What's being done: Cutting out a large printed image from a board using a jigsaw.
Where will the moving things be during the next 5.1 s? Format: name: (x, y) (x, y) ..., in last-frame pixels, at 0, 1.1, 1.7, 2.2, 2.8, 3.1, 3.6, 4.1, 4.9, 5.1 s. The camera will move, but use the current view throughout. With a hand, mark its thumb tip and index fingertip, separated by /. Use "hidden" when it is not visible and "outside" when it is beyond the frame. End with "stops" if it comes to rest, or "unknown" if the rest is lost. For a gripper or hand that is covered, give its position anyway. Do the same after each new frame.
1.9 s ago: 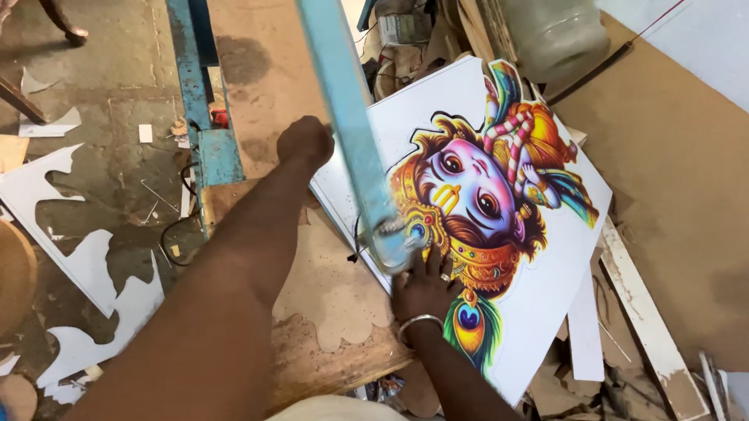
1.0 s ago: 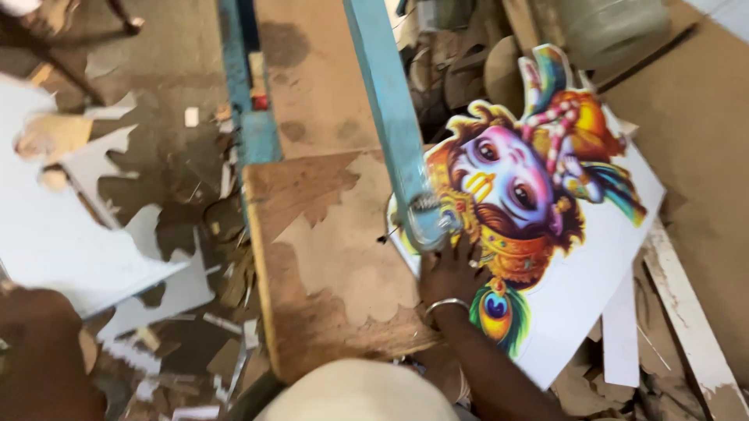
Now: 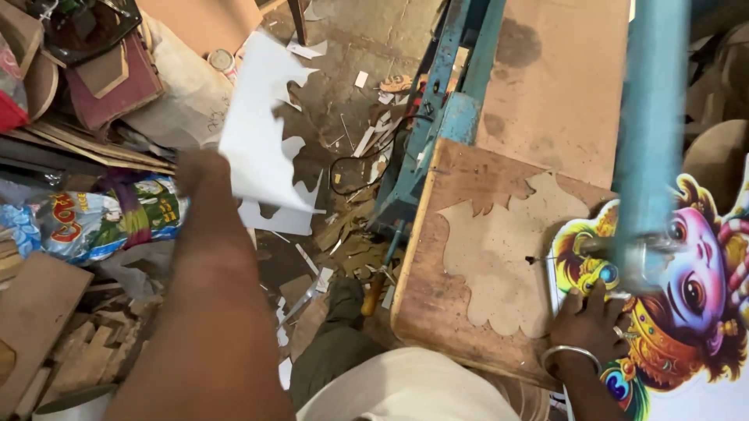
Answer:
printed Krishna picture board: (705, 316) (693, 307) (695, 318) (699, 318) (690, 311) (685, 317) (684, 332) (680, 333) (679, 337) (676, 339)
white board offcut with jagged edge: (258, 126) (397, 165) stops
left hand: (187, 99)/(163, 95) (490, 297)/(493, 283) (507, 317)/(532, 288) (512, 317)/(530, 286) (521, 322)/(529, 284) (538, 338)/(517, 316) (568, 343)/(582, 306) (564, 348)/(579, 308) (558, 349)/(573, 312) (556, 351)/(571, 313)
right hand: (571, 293)/(593, 292) (540, 282)/(564, 280) (540, 285)/(565, 273) (642, 395)/(686, 420) outside outside outside outside outside outside

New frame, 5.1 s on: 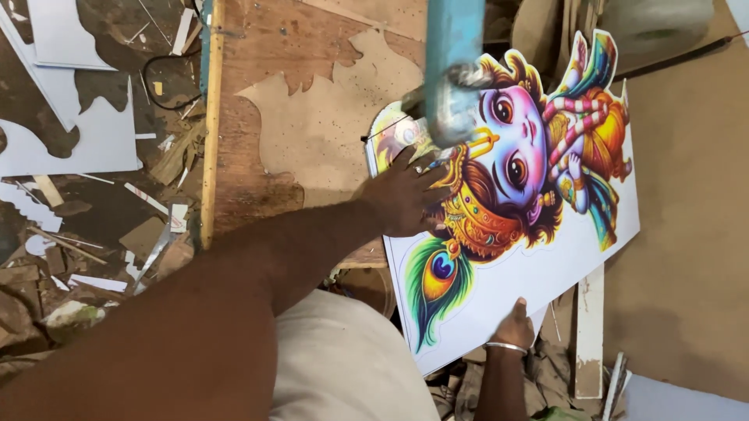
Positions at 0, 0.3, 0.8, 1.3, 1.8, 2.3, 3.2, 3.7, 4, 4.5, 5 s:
printed Krishna picture board: (530, 193) (527, 192) (527, 192) (531, 200) (531, 209) (528, 215) (526, 216) (531, 223) (534, 227) (530, 231) (528, 236)
left hand: (436, 229)/(448, 189) (436, 231)/(447, 191) (436, 231)/(445, 193) (433, 231)/(445, 195) (431, 233)/(445, 198) (429, 235)/(443, 200) (433, 239)/(444, 202) (430, 242)/(443, 206) stops
right hand: (523, 300)/(514, 300) (522, 299)/(511, 302) (523, 298)/(515, 295) (526, 310)/(517, 310) (523, 319)/(510, 322) (517, 326)/(506, 327) (515, 325)/(505, 325) (522, 339)/(504, 343) (522, 346)/(505, 351) (517, 352)/(504, 355) (514, 353)/(500, 352)

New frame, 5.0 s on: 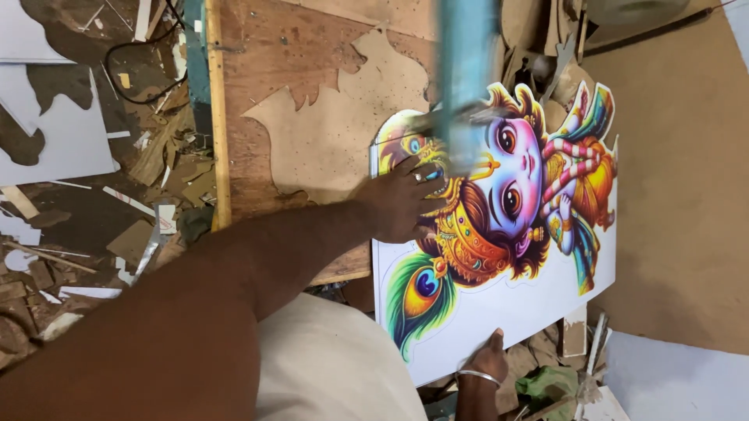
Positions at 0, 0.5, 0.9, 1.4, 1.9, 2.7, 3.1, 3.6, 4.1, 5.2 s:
left hand: (426, 238)/(443, 202) (426, 236)/(443, 201) (427, 237)/(443, 200) (431, 238)/(447, 202) (439, 235)/(454, 203) (441, 231)/(456, 192) (437, 219)/(453, 188) (441, 212)/(448, 178) (440, 217)/(448, 181) (441, 217)/(455, 185)
right hand: (501, 331)/(487, 329) (498, 333)/(487, 332) (496, 331)/(485, 331) (496, 329)/(484, 330) (503, 328)/(488, 329) (500, 322)/(490, 322) (499, 324)/(487, 325) (496, 322)/(485, 322) (494, 317)/(483, 318) (493, 317)/(483, 314)

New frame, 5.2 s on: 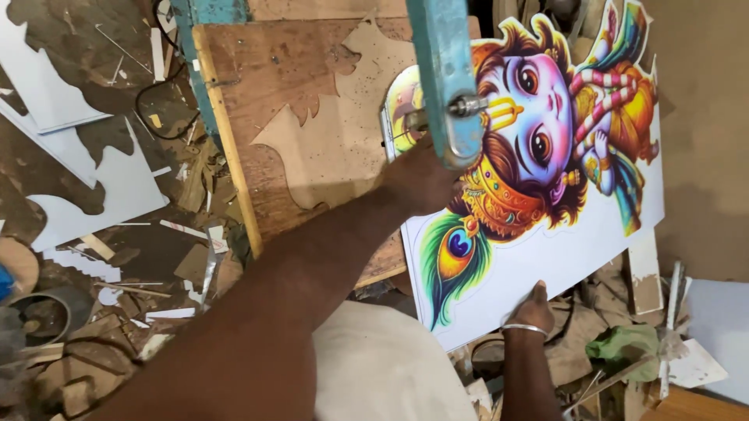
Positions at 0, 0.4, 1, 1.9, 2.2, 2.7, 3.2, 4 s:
printed Krishna picture board: (555, 168) (551, 167) (550, 170) (560, 180) (565, 183) (567, 185) (560, 199) (548, 209)
left hand: (461, 193)/(473, 155) (459, 192)/(471, 160) (459, 194)/(465, 162) (474, 216)/(479, 176) (478, 216)/(483, 176) (478, 206)/(484, 169) (467, 195)/(481, 168) (443, 165)/(445, 148)
right hand: (541, 283)/(531, 281) (542, 283)/(531, 278) (538, 284)/(527, 284) (541, 292)/(523, 295) (541, 297)/(524, 299) (538, 301)/(520, 295) (520, 314)/(504, 302) (555, 313)/(535, 302)

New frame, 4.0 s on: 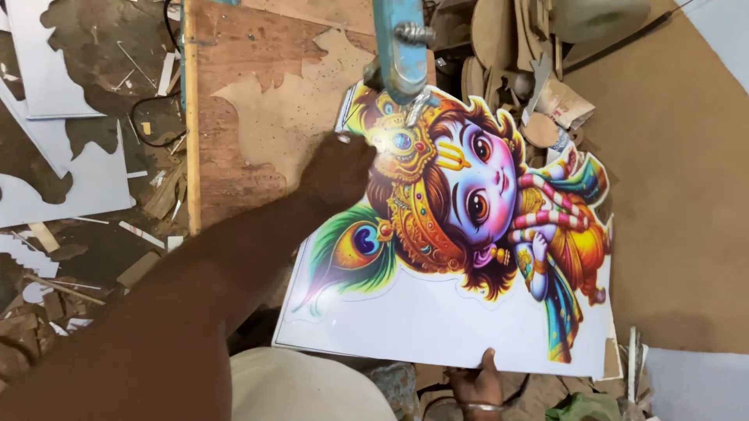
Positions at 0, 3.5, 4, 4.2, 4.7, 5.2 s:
printed Krishna picture board: (474, 233) (438, 288) (435, 294) (430, 298) (424, 295) (424, 290)
left hand: (365, 175)/(369, 161) (348, 130)/(346, 101) (351, 125)/(351, 98) (352, 126)/(352, 98) (357, 124)/(356, 97) (356, 119)/(355, 92)

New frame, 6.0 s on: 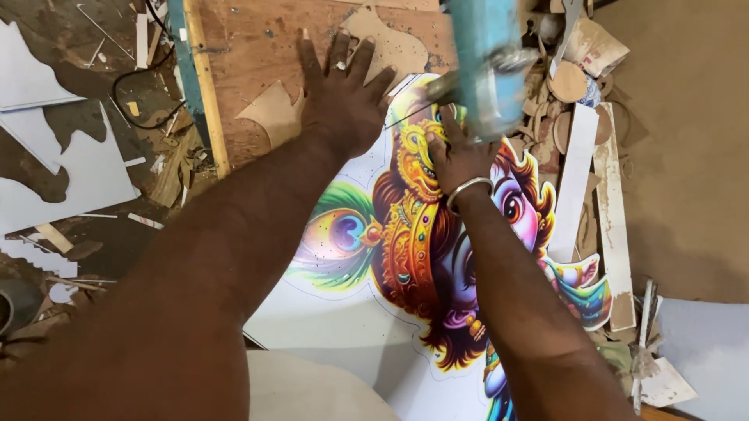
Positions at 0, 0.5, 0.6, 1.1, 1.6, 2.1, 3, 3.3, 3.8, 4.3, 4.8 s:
printed Krishna picture board: (456, 287) (457, 284) (457, 286) (460, 279) (465, 271) (471, 265) (479, 255) (481, 252) (486, 242) stops
left hand: (388, 96)/(389, 66) (388, 94)/(390, 66) (388, 94)/(390, 66) (386, 96)/(391, 67) (383, 91)/(386, 61) (380, 89)/(382, 57) (378, 82)/(377, 48) (376, 78)/(374, 43) (378, 67)/(376, 31) (371, 61)/(372, 24) (373, 63)/(373, 27)
right hand: (429, 137)/(445, 107) (431, 135)/(448, 119) (430, 135)/(442, 127) (425, 131)/(445, 113) (427, 120)/(452, 102) (425, 118)/(443, 96) (431, 109)/(437, 71) (440, 90)/(452, 81) (496, 65)/(479, 68) (477, 58)/(462, 61) (457, 77)/(452, 72)

